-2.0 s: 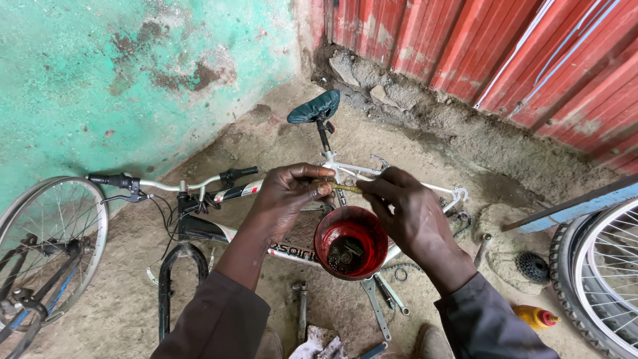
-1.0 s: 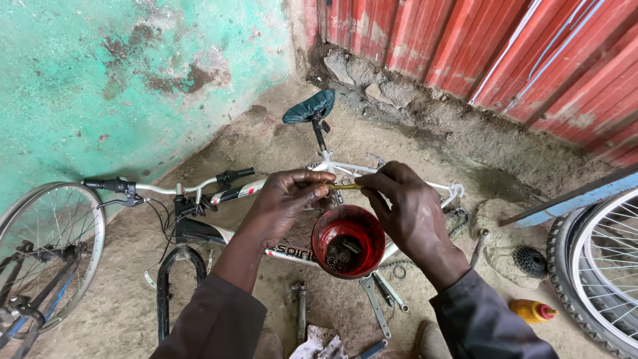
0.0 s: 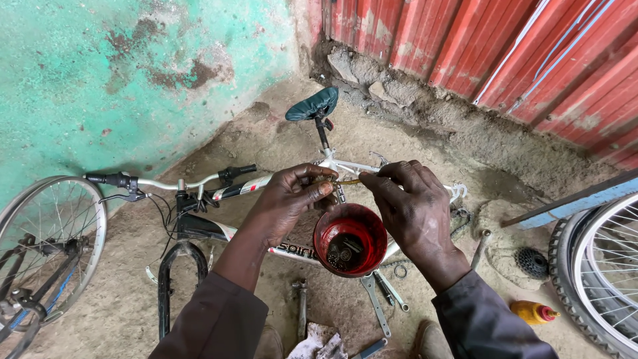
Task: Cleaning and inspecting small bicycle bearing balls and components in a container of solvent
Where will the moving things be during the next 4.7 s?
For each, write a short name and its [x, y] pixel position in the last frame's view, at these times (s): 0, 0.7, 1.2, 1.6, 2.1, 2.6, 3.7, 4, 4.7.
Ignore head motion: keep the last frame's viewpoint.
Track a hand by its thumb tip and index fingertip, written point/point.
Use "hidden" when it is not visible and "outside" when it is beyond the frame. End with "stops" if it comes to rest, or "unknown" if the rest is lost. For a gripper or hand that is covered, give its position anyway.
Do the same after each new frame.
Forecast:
yellow toothbrush: [349, 182] [339, 190] [351, 184] [349, 184] [347, 183] [343, 181] [347, 180] stops
left hand: [330, 185]/[334, 175] [328, 190]/[330, 171] [327, 190]/[331, 181] [329, 186]/[332, 189] [328, 187]/[336, 187] [328, 186]/[331, 170] [332, 189]/[335, 174] [333, 189]/[339, 189] [326, 177]/[327, 170]
right hand: [374, 182]/[364, 183] [360, 201]/[354, 204] [370, 186]/[364, 181] [372, 182]/[360, 181] [372, 180]/[359, 180] [364, 187]/[360, 182] [367, 183]/[365, 175] [374, 180]/[363, 181] [364, 183]/[364, 178]

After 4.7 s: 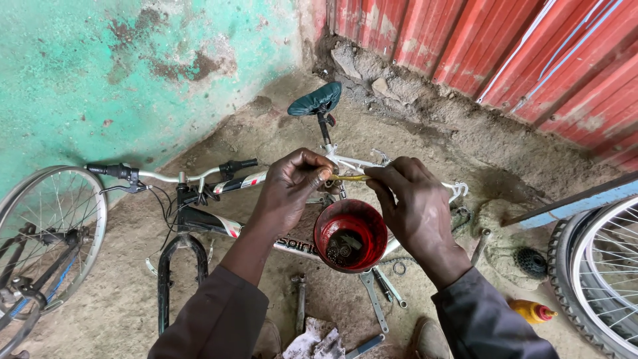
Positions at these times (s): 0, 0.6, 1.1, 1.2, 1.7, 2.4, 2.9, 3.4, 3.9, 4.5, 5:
left hand: [330, 172]/[331, 165] [329, 186]/[336, 181] [331, 185]/[332, 168] [333, 184]/[335, 171] [333, 181]/[329, 167] [337, 185]/[335, 172] [341, 184]/[339, 175] [331, 182]/[328, 164] [336, 185]/[337, 173] [338, 185]/[337, 176] [340, 183]/[343, 181]
right hand: [369, 179]/[369, 174] [374, 179]/[372, 177] [365, 189]/[361, 194] [368, 189]/[363, 186] [367, 189]/[365, 181] [378, 181]/[375, 175] [384, 183]/[378, 177] [366, 192]/[365, 185] [380, 184]/[374, 178] [381, 185]/[377, 178] [374, 188]/[373, 184]

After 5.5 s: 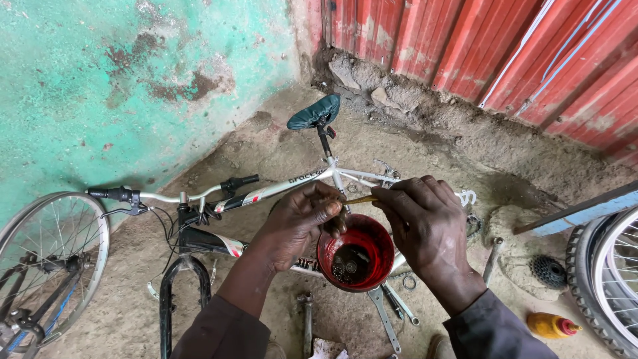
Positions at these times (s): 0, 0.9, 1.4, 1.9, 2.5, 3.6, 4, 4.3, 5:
yellow toothbrush: [361, 199] [360, 201] [357, 203] [358, 203] [348, 207] [357, 204] [362, 200] [352, 211] [365, 205]
left hand: [340, 205]/[342, 201] [340, 208]/[341, 190] [337, 208]/[339, 192] [341, 213]/[347, 195] [342, 212]/[342, 187] [341, 212]/[344, 194] [345, 212]/[344, 194] [349, 213]/[347, 191] [349, 213]/[351, 203]
right hand: [379, 198]/[370, 196] [380, 203]/[372, 199] [376, 204]/[369, 205] [380, 202]/[372, 205] [378, 218]/[363, 221] [384, 205]/[373, 205] [384, 202]/[378, 203] [376, 220]/[367, 231] [388, 204]/[379, 208]

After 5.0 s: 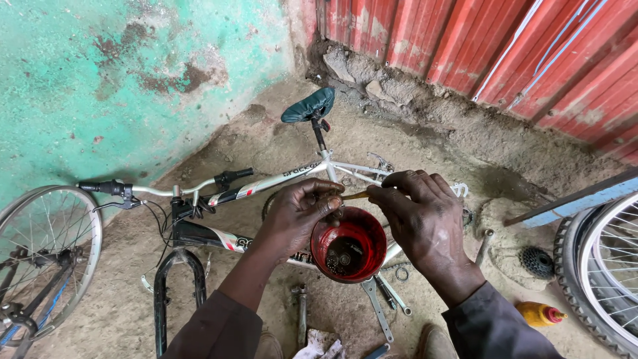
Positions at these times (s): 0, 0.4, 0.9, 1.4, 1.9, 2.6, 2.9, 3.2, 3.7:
yellow toothbrush: [356, 195] [348, 200] [356, 192] [340, 203] [354, 197] [350, 194] [342, 203] [360, 193] [353, 199]
small metal bearing part: [333, 198] [324, 196] [334, 196] [320, 197] [331, 198] [323, 196] [320, 196] [335, 194] [328, 199]
left hand: [341, 204]/[343, 195] [338, 205]/[337, 182] [339, 198]/[342, 190] [331, 203]/[333, 186] [328, 201]/[336, 192] [334, 206]/[337, 184] [334, 203]/[336, 179] [334, 198]/[341, 195] [329, 196]/[331, 185]
right hand: [379, 195]/[370, 199] [371, 204]/[362, 203] [375, 197]/[369, 191] [359, 217]/[353, 214] [376, 198]/[366, 194] [370, 192]/[369, 194] [367, 214]/[358, 234] [376, 194]/[372, 190] [367, 204]/[368, 197]

